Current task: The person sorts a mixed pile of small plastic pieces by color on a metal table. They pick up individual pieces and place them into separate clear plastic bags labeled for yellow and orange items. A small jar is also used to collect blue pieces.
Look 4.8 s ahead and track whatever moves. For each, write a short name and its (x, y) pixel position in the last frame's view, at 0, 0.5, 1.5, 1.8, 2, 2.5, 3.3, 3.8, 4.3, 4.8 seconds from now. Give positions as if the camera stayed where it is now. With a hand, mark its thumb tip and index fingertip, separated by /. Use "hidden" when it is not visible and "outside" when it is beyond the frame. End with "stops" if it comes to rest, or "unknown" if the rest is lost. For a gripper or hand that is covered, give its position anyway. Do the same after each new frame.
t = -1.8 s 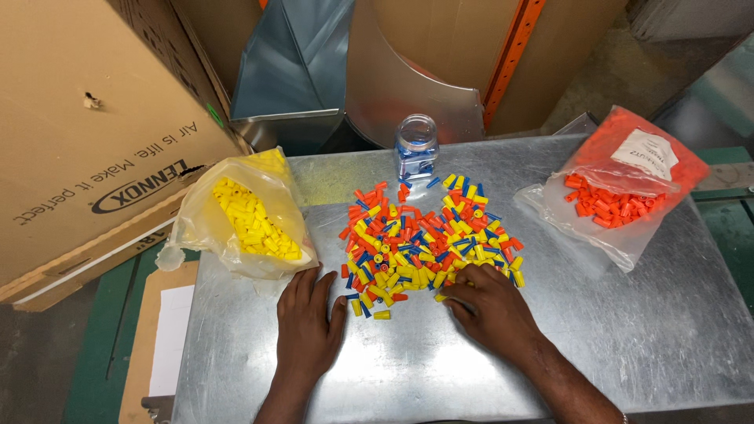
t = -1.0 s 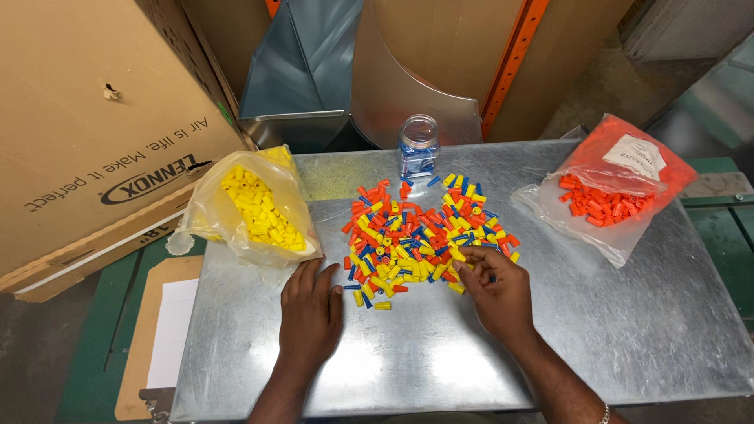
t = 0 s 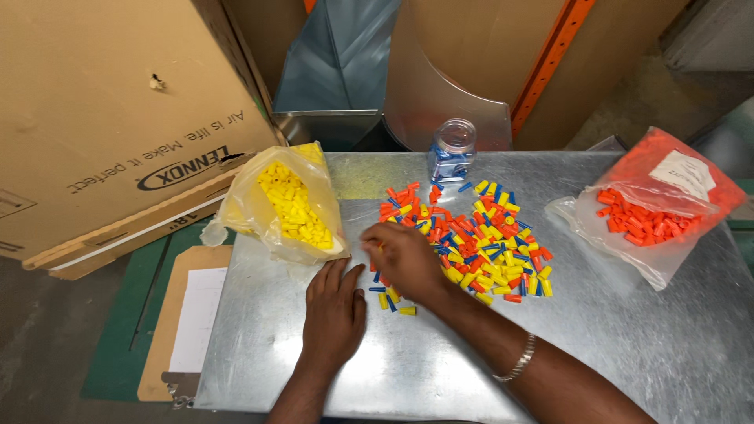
orange plastic piece: hidden hidden (557, 250) (625, 232) hidden hidden hidden hidden hidden hidden
right hand: (364, 246)/(361, 241) (439, 237)/(440, 225) (554, 256)/(557, 247) (624, 235)/(633, 228) (637, 231)/(667, 204) (503, 240)/(506, 223) (500, 235)/(501, 224) (536, 225)/(536, 218) (594, 230)/(593, 224) (494, 236)/(490, 216)

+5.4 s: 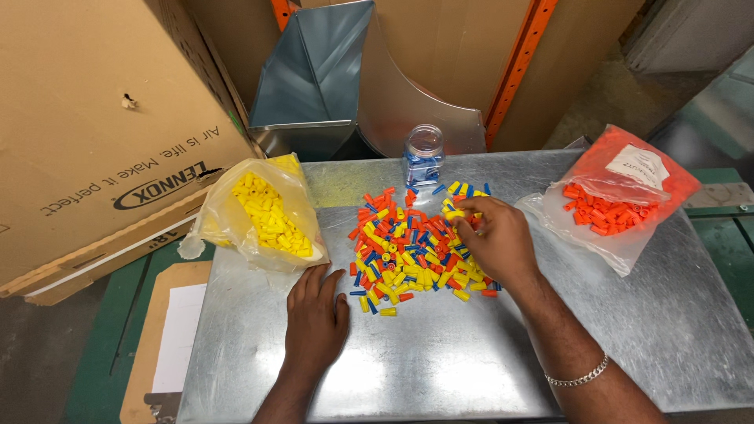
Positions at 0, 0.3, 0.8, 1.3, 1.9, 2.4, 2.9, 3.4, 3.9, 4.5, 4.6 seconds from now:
yellow plastic piece: (455, 214) (337, 252) hidden hidden hidden hidden hidden hidden hidden hidden hidden
right hand: (455, 218)/(457, 202) (336, 257)/(334, 253) (379, 228)/(373, 222) (397, 233)/(392, 218) (375, 225)/(375, 223) (336, 241)/(320, 230) (406, 229)/(403, 219) (401, 230)/(406, 219) (348, 254)/(353, 245) (359, 211)/(354, 214) (387, 196)/(383, 199)

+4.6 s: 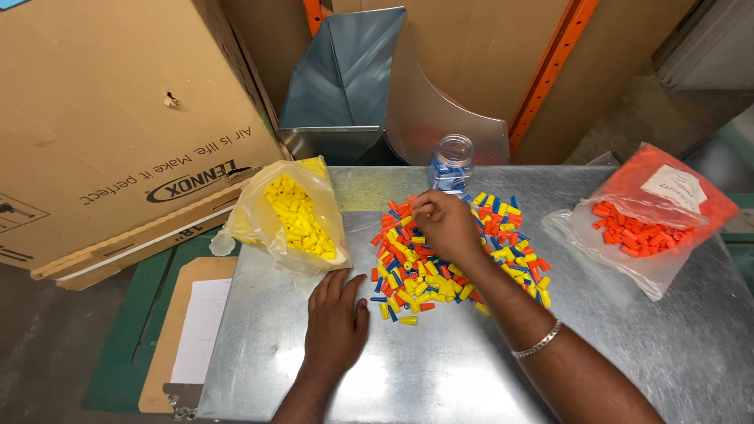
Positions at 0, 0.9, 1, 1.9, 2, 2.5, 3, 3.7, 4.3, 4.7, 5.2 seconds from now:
clear bag of yellow pieces: (289, 214) (289, 214) (289, 214) (262, 163) (260, 165) (289, 214) stops
labeled clear bag of orange pieces: (646, 217) (646, 217) (646, 217) (646, 217) (646, 217) (646, 217) (646, 217) (685, 195) (662, 210) (660, 217) (660, 217)
left hand: (361, 302)/(362, 276) (361, 302)/(362, 275) (361, 302)/(362, 276) (283, 206)/(279, 210) (269, 201)/(265, 205) (339, 276)/(338, 276) (354, 306)/(351, 312) (356, 303)/(353, 314) stops
right hand: (416, 205)/(411, 207) (465, 147)/(464, 140) (464, 152)/(462, 137) (533, 257)/(529, 250) (532, 256)/(528, 249) (524, 255)/(521, 249) (577, 255)/(577, 249) outside (631, 269)/(631, 259) (577, 265)/(574, 251) (517, 222)/(516, 214)

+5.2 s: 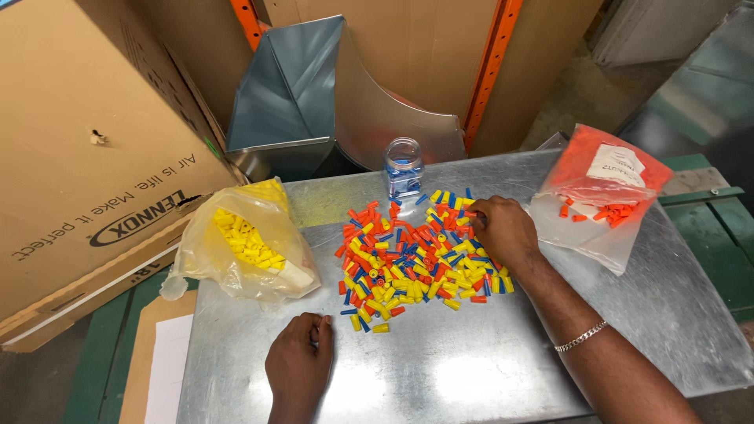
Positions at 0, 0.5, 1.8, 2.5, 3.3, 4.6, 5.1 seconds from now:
orange plastic piece: hidden hidden (477, 206) (594, 216) hidden hidden hidden
right hand: (472, 216)/(471, 208) (485, 213)/(480, 210) (481, 209)/(472, 209) (598, 218)/(596, 209) (448, 213)/(454, 212) (372, 238)/(359, 231) (385, 233)/(384, 229)

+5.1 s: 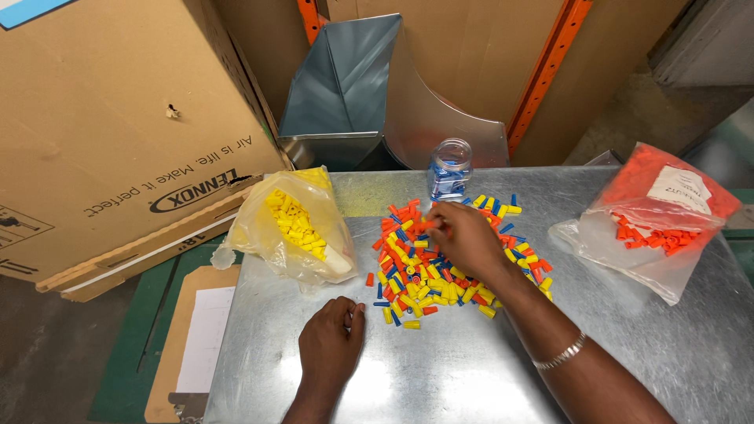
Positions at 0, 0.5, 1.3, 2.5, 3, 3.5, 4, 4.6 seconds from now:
orange plastic piece: (426, 225) (637, 249) hidden hidden hidden hidden hidden hidden
yellow plastic piece: hidden hidden hidden hidden (493, 257) (457, 251) (360, 272) (349, 248)
right hand: (429, 229)/(428, 226) (638, 260)/(642, 251) (491, 237)/(468, 216) (326, 232)/(305, 211) (470, 250)/(459, 241) (456, 257)/(454, 248) (368, 271)/(363, 269) (352, 252)/(352, 246)

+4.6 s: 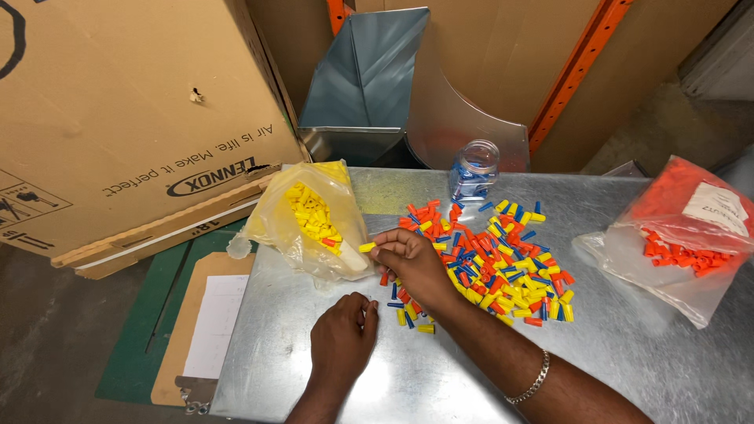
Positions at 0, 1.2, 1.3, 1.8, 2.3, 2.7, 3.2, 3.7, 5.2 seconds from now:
orange plastic piece: (330, 243) (326, 247) (336, 247) (417, 248) (511, 248) (714, 267) hidden hidden hidden
orange plastic piece: hidden hidden hidden hidden hidden hidden (528, 246) (646, 248) hidden
left hand: (372, 306)/(366, 319) (368, 308)/(362, 321) (368, 308)/(362, 321) (366, 310)/(357, 326) (372, 307)/(371, 312) (370, 304)/(365, 310) (373, 304)/(359, 280) (375, 305)/(363, 323) (375, 304)/(362, 325)
right hand: (370, 252)/(371, 246) (338, 252)/(337, 256) (342, 253)/(336, 253) (348, 258)/(335, 253) (510, 257)/(514, 248) (720, 276)/(718, 257) (526, 247)/(521, 239) (654, 255)/(650, 252) (499, 265)/(500, 244)

